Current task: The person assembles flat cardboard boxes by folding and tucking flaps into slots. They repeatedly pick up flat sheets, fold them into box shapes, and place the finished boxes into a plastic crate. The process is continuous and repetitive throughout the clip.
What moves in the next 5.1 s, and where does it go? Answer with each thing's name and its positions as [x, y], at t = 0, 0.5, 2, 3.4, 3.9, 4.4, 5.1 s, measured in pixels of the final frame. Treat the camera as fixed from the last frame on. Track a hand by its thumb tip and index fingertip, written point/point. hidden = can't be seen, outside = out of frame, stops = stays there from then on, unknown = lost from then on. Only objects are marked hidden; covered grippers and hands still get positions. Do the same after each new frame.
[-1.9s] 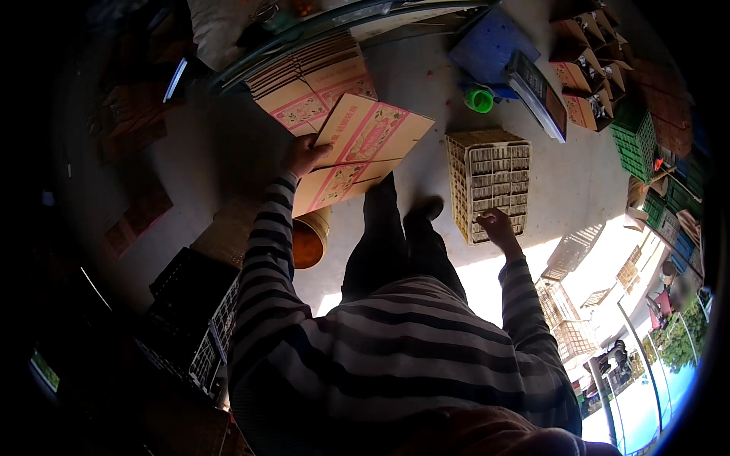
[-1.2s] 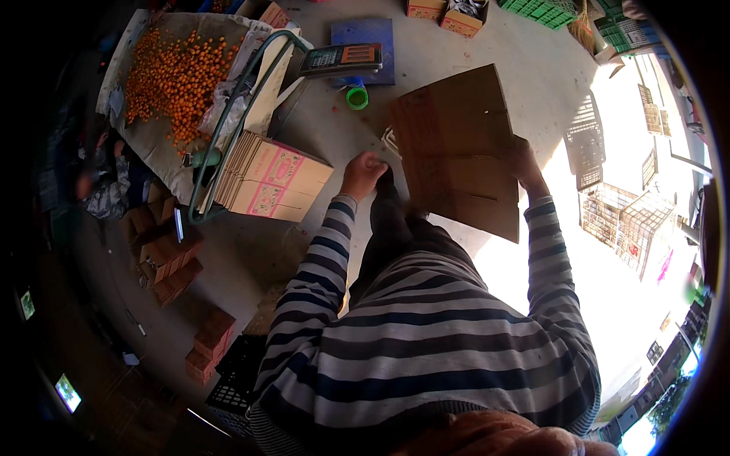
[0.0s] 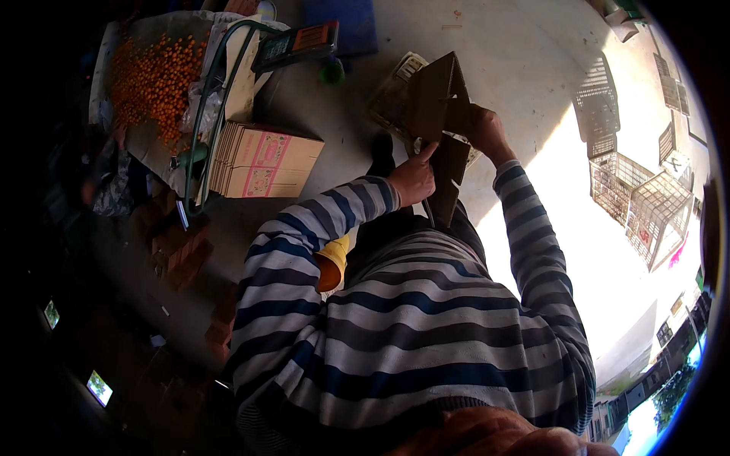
cardboard box with pink print: [440, 128] [441, 124] [457, 148] [447, 153] [444, 142] stops
left hand: [418, 181]/[412, 179] [404, 130]/[399, 133] [447, 152]/[446, 130] [432, 142]/[430, 135] [428, 161]/[424, 156] [433, 158]/[416, 136] [432, 138]/[423, 130]
right hand: [464, 120]/[466, 115] [490, 132]/[492, 127] [470, 142]/[488, 122] [486, 146]/[482, 140] [463, 172]/[467, 165] [459, 175]/[456, 151] [465, 149]/[467, 142]

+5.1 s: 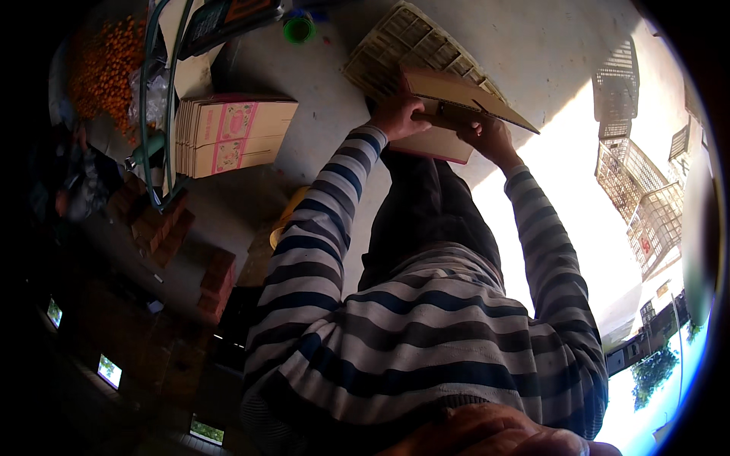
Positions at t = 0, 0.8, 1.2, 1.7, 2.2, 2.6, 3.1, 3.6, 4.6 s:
cardboard box with pink print: [443, 116] [433, 110] [439, 108] [438, 112] [442, 72] [448, 55] [410, 75] [399, 83] [421, 101]
left hand: [424, 116]/[413, 103] [416, 88]/[431, 69] [426, 103]/[439, 80] [435, 131]/[440, 98] [362, 78]/[382, 76] [402, 76]/[396, 72] [436, 61]/[427, 50] [413, 63]/[407, 58] [394, 158]/[393, 137]
right hand: [465, 131]/[468, 120] [464, 110]/[469, 105] [498, 87]/[489, 95] [465, 99]/[480, 95] [511, 109]/[487, 107] [467, 90]/[470, 94] [440, 111]/[445, 112] [439, 117]/[442, 117] [449, 137]/[449, 140]

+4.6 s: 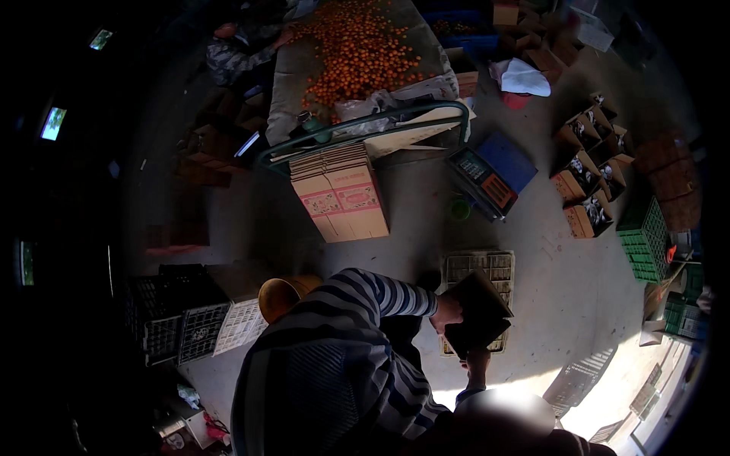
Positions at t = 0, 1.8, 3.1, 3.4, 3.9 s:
cardboard box with pink print: [344, 205] [335, 204] [493, 326] [479, 312] [483, 330]
left hand: [437, 330]/[446, 319] [332, 196]/[329, 188] [423, 298]/[430, 286] [459, 347]/[469, 343] [459, 354]/[460, 350]
right hand: [466, 344]/[464, 347] [370, 351]/[370, 355] [483, 363]/[487, 359] [459, 343]/[461, 345] [473, 358]/[476, 355]

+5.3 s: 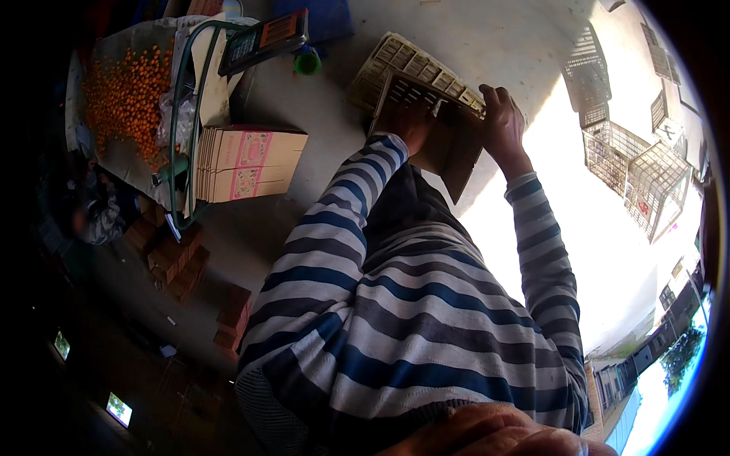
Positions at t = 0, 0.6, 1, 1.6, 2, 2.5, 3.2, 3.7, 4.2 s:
cardboard box with pink print: [433, 131] [426, 123] [426, 131] [429, 132] [429, 133] [426, 141] [419, 147] [412, 127] [413, 129]
left hand: [429, 120]/[429, 116] [411, 149]/[411, 132] [403, 143]/[404, 139] [410, 137]/[411, 133] [415, 128]/[413, 126] [422, 124]/[418, 118] [410, 122]/[407, 118] [410, 200]/[412, 179] [402, 186]/[399, 169]
right hand: [466, 112]/[477, 93] [432, 112]/[438, 84] [444, 113]/[453, 101] [448, 108]/[459, 104] [437, 124]/[444, 123] [441, 116]/[431, 112] [461, 146]/[454, 138] [461, 162]/[459, 149] [451, 169]/[452, 156]

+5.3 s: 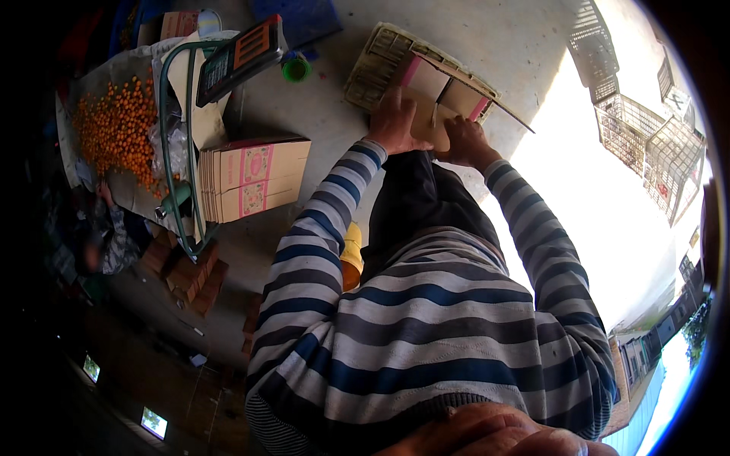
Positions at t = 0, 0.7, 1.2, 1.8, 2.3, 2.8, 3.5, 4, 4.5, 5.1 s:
cardboard box with pink print: [440, 105] [438, 101] [430, 94] [435, 91] [429, 84] [428, 88] [436, 98] [419, 108] [411, 114] [385, 117]
left hand: [422, 136]/[413, 103] [420, 120]/[417, 97] [421, 98]/[412, 90] [390, 77]/[385, 65] [411, 40]/[414, 31] [414, 65]/[420, 48] [417, 79]/[399, 58] [375, 89]/[380, 88] [423, 98]/[416, 87] [417, 85]/[411, 84]
right hand: [436, 155]/[447, 125] [449, 126]/[453, 113] [518, 70]/[487, 89] [474, 77]/[469, 71] [472, 69]/[475, 68] [498, 60]/[486, 63] [471, 75]/[473, 76] [469, 97]/[464, 101] [457, 102]/[459, 104] [450, 107]/[454, 107]

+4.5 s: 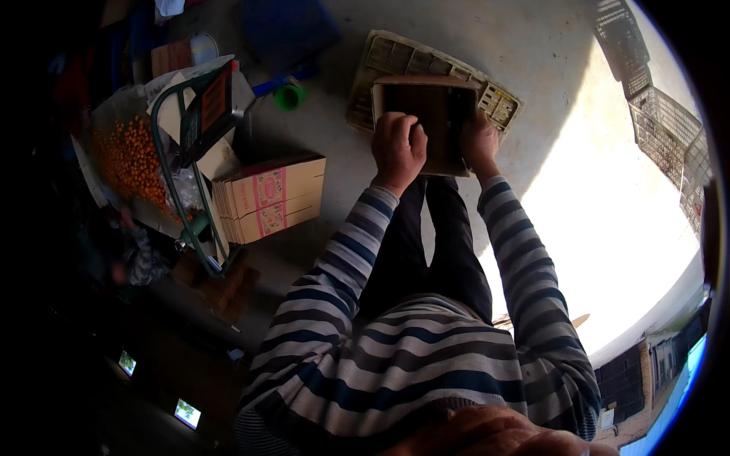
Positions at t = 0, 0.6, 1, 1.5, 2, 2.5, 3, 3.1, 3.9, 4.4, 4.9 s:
cardboard box with pink print: [424, 125] [397, 130] [428, 123] [407, 140] [340, 222] [280, 258] [259, 264] stops
cardboard box with pink print: [277, 199] [277, 199] [277, 199] [277, 199] [277, 199] [277, 199] [272, 199] [276, 197] [262, 244] [306, 198] [441, 96]
left hand: [421, 126]/[411, 114] [422, 99]/[415, 99] [420, 102]/[412, 97] [373, 161]/[370, 154] [301, 254]/[300, 254] [257, 296]/[259, 297] [252, 221]/[246, 218] [256, 215]/[247, 212] [249, 295]/[250, 288] [258, 283]/[251, 273] [348, 274]/[338, 264]
right hand: [468, 120]/[471, 120] [460, 127]/[465, 125] [462, 121]/[467, 120] [408, 168]/[407, 162] [362, 183]/[367, 178] [297, 227]/[301, 224] [320, 226]/[327, 225] [330, 226]/[337, 225] [358, 207]/[368, 201] [423, 271]/[406, 239] [454, 129]/[467, 121]

